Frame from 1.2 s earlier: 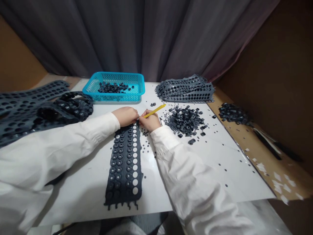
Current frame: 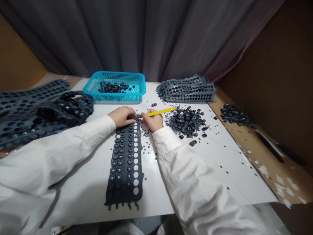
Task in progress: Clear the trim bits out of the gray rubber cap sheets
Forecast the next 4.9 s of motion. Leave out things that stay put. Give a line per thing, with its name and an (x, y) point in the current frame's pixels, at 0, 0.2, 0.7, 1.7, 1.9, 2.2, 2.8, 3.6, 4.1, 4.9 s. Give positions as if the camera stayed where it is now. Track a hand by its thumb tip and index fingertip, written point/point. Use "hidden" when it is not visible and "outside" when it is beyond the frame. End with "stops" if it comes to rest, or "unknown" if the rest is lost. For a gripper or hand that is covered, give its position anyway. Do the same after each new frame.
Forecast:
yellow pick tool: (160, 112) (158, 112) (156, 113) (153, 112) (152, 112) (152, 111) (156, 111) stops

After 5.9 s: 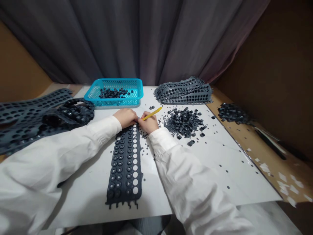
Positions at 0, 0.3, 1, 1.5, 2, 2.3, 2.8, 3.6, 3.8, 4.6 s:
yellow pick tool: (152, 114) (151, 114) (152, 114) (155, 112) (155, 110) (151, 115) (150, 115) (150, 115) (150, 114) (161, 104)
left hand: (135, 122)/(135, 123) (136, 122)/(135, 122) (135, 121)/(134, 121) (120, 123)/(119, 119) (120, 120)/(120, 118) (130, 121)/(132, 118) (133, 122)/(136, 120) (135, 119)/(135, 122) (132, 107)/(131, 107) (115, 105)/(126, 111)
right hand: (140, 119)/(142, 121) (140, 120)/(143, 121) (140, 120)/(142, 121) (139, 111)/(143, 114) (141, 109)/(145, 112) (137, 117)/(141, 119) (137, 117)/(142, 119) (139, 119)/(142, 120) (139, 120)/(142, 120) (142, 89)/(136, 90)

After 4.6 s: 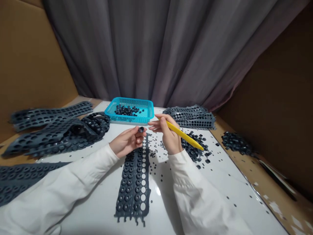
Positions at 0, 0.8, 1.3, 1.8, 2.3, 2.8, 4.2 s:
yellow pick tool: (183, 135) hidden (161, 136) (161, 144) (146, 160) stops
left hand: (140, 127)/(145, 131) (140, 127)/(144, 127) (139, 126)/(143, 129) (140, 128)/(140, 132) (138, 125)/(137, 128) (142, 132)/(140, 134) (141, 129)/(144, 132)
right hand: (162, 117)/(155, 115) (148, 130)/(147, 128) (147, 130)/(146, 128) (150, 129)/(147, 127) (149, 143)/(146, 140) (168, 149)/(167, 139) (147, 132)/(147, 132)

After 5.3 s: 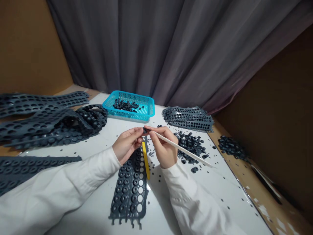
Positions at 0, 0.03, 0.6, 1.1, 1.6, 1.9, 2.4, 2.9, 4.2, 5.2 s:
white stick tool: (181, 149) (181, 149) (179, 149) (179, 152) (178, 156) (177, 158) (184, 143) (182, 146) (184, 147) (184, 152)

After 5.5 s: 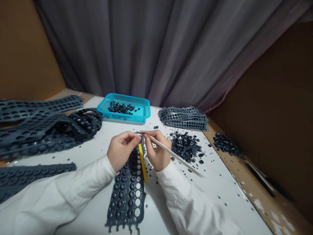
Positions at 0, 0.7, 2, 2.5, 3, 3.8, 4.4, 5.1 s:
yellow pick tool: (143, 163) (143, 163) (143, 163) (143, 163) (143, 163) (143, 163) (143, 163) (146, 174)
white stick tool: (175, 155) (177, 151) (184, 142) (181, 142) (182, 144) (165, 149) (160, 151) (160, 151)
left hand: (143, 136)/(140, 140) (139, 132)/(138, 134) (141, 134)/(140, 138) (140, 133)/(141, 134) (139, 133)/(141, 136) (131, 138)/(128, 132) (133, 139)/(131, 135) (131, 131)/(130, 126)
right hand: (146, 136)/(143, 135) (145, 136)/(144, 135) (154, 128)/(153, 128) (149, 133)/(148, 133) (147, 134)/(144, 133) unknown

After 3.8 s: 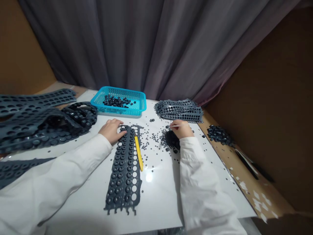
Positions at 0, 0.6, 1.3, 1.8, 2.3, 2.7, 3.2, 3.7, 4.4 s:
yellow pick tool: (139, 153) (139, 153) (141, 163) (153, 172) (130, 183) (128, 182) (128, 182) (132, 184) (140, 153)
left hand: (127, 131)/(124, 125) (128, 132)/(127, 128) (127, 124)/(126, 119) (112, 173)/(113, 167) (110, 188)/(113, 183) (110, 188)/(114, 181) (109, 186)/(108, 186) (110, 187)/(111, 188) (111, 185)/(109, 189)

